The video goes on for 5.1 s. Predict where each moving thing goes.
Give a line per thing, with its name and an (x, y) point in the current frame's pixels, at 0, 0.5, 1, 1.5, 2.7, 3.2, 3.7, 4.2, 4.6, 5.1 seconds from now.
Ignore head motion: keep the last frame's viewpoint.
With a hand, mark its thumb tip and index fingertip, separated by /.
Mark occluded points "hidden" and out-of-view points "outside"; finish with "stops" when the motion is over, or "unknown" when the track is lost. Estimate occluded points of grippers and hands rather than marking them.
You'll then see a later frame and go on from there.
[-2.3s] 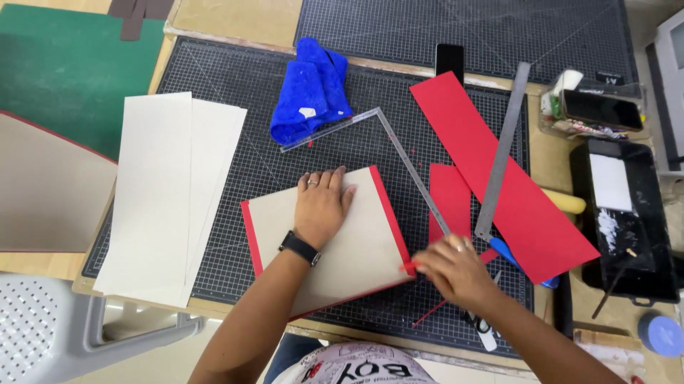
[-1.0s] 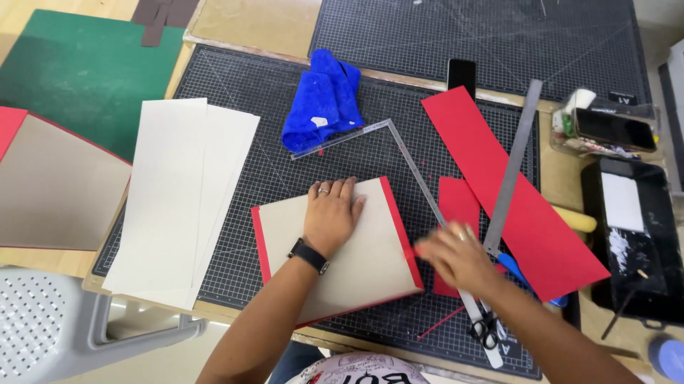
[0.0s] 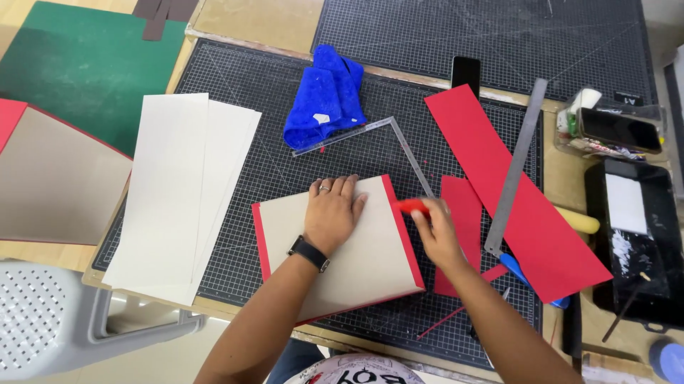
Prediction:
grey board with red paper edges: (338, 250) (338, 249) (337, 249) (337, 249) (336, 249) (336, 252) (353, 223) stops
red plastic squeegee: (411, 207) (395, 182) (385, 181) (389, 201) (425, 282) (427, 331) (447, 222) (409, 224) (410, 149) (416, 229)
left hand: (364, 197)/(354, 177) (365, 197)/(355, 177) (365, 197)/(355, 177) (365, 197)/(355, 178) (366, 197)/(357, 178) (348, 201)/(340, 168) (313, 239)/(295, 194) (377, 207)/(374, 175) stops
right hand: (409, 209)/(408, 199) (402, 189)/(396, 178) (406, 182)/(388, 178) (411, 209)/(392, 196) (424, 284)/(416, 268) (428, 322)/(419, 326) (447, 221)/(451, 214) (419, 232)/(410, 213) (414, 157)/(408, 149) (412, 233)/(407, 229)

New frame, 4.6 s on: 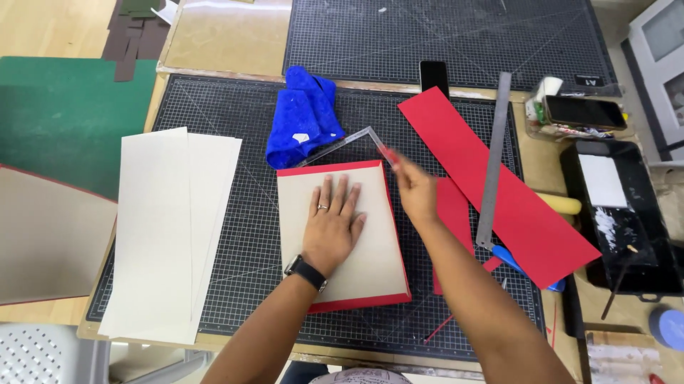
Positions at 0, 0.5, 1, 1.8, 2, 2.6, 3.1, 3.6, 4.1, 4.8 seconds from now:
red plastic squeegee: (390, 158) (405, 235) (426, 297) (430, 302) stops
thin brown glue brush: (617, 283) (617, 283) (617, 283) (667, 275) (665, 241) (639, 219) (638, 215) (436, 184) (458, 239) (478, 293)
left hand: (365, 218)/(358, 186) (370, 218)/(363, 187) (395, 239)/(387, 202) (409, 240)/(402, 203) (408, 239)/(402, 202) (407, 240)/(402, 203) (409, 255)/(407, 219) (407, 263)/(407, 226) (402, 302)/(409, 264) (363, 239)/(404, 195)
right hand: (395, 165)/(388, 157) (403, 239)/(398, 236) (429, 304)/(434, 287) (672, 276)/(675, 274) outside/(671, 243) (647, 208)/(643, 217) (650, 203)/(639, 212) (433, 175)/(422, 179) (455, 232)/(440, 234) (467, 281)/(452, 275)

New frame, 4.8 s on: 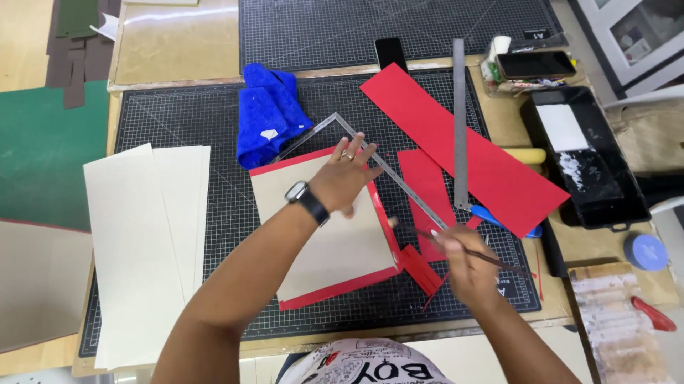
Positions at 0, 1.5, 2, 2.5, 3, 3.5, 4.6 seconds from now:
thin brown glue brush: (460, 247) (456, 278) (466, 285) (478, 283) (464, 272) (471, 249) (457, 208)
left hand: (346, 220)/(379, 171) (371, 198)/(386, 193) (375, 196)/(389, 193) (375, 196)/(387, 194) (382, 195)/(384, 194) (372, 220)/(384, 223) (350, 216)/(375, 196)
right hand: (448, 238)/(434, 236) (448, 278)/(438, 276) (461, 285)/(448, 280) (473, 279)/(461, 279) (457, 263)/(444, 266) (473, 237)/(458, 249) (448, 198)/(438, 212)

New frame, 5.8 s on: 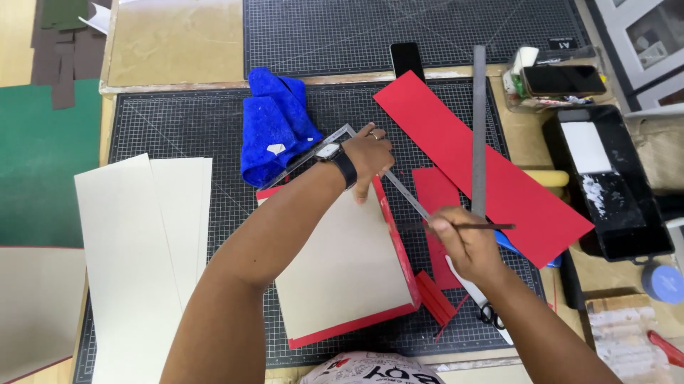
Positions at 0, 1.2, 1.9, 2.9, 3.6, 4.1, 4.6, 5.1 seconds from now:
thin brown glue brush: (454, 226) (431, 196) (430, 142) (416, 124) (411, 111) (421, 112) (423, 116) (420, 145)
left hand: (358, 204)/(376, 177) (359, 190)/(381, 153) (361, 188)/(383, 151) (359, 188)/(380, 149) (359, 188)/(377, 142) stops
right hand: (435, 222)/(426, 227) (413, 193)/(411, 203) (419, 135)/(415, 150) (407, 112)/(403, 131) (403, 99)/(399, 120) (412, 102)/(407, 120) (414, 105)/(410, 123) (415, 129)/(411, 147)

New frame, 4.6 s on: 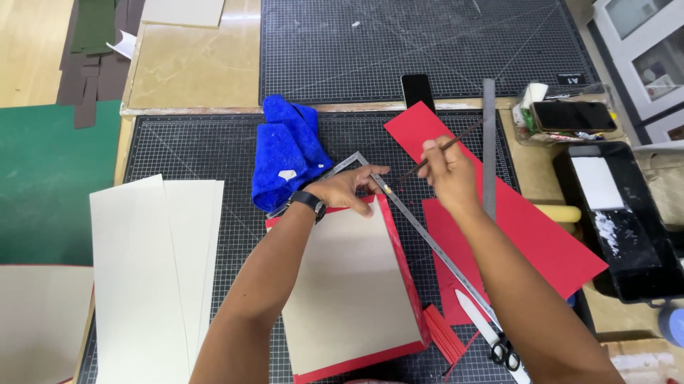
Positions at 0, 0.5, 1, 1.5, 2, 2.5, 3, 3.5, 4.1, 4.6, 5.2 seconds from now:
thin brown glue brush: (436, 154) (433, 182) (455, 208) (435, 172) (425, 162) (438, 169) (445, 226) (463, 252) (477, 258) (491, 285) (507, 307)
left hand: (370, 217)/(388, 172) (370, 217)/(390, 174) (371, 220)/(394, 178) (370, 218)/(390, 174) (368, 217)/(385, 171) (369, 218)/(387, 172) (367, 218)/(393, 177) (365, 213)/(399, 185) (377, 248)/(420, 223) (384, 268)/(431, 248) (390, 293)/(437, 274)
right hand: (427, 143)/(422, 159) (428, 166)/(423, 183) (444, 196)/(438, 209) (426, 160)/(419, 176) (417, 149)/(412, 166) (428, 158)/(421, 173) (431, 216)/(425, 228) (448, 236)/(442, 255) (461, 241)/(452, 253) (474, 266)/(464, 276) (492, 287)/(479, 296)

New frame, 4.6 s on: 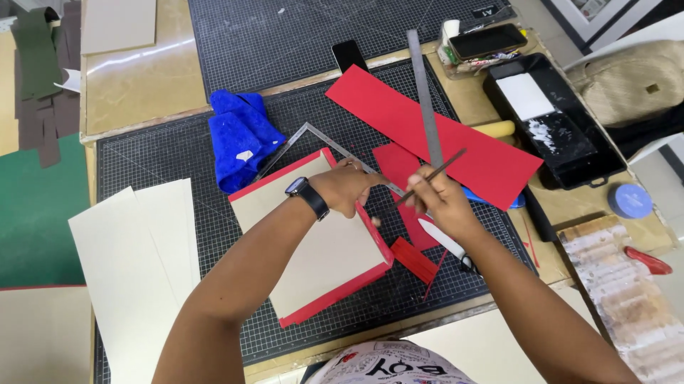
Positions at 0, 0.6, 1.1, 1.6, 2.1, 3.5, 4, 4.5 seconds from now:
red plastic squeegee: (415, 260) (415, 260) (415, 260) (415, 260) (415, 260) (405, 246) (359, 221) (330, 157)
thin brown glue brush: (422, 185) (441, 200) (445, 216) (453, 218) (622, 178) (558, 176) stops
left hand: (345, 211)/(384, 184) (354, 230)/(394, 204) (363, 244)/(404, 218) (367, 250)/(409, 223) (395, 273)/(438, 231) (236, 164)/(183, 122) (312, 198)/(293, 168) (312, 198)/(294, 169)
right hand: (411, 178)/(407, 190) (433, 194)/(426, 205) (437, 210)/(427, 220) (446, 213)/(434, 223) (621, 167)/(608, 175) (408, 250)/(408, 236) (375, 225)/(361, 215) (335, 167)/(334, 157)

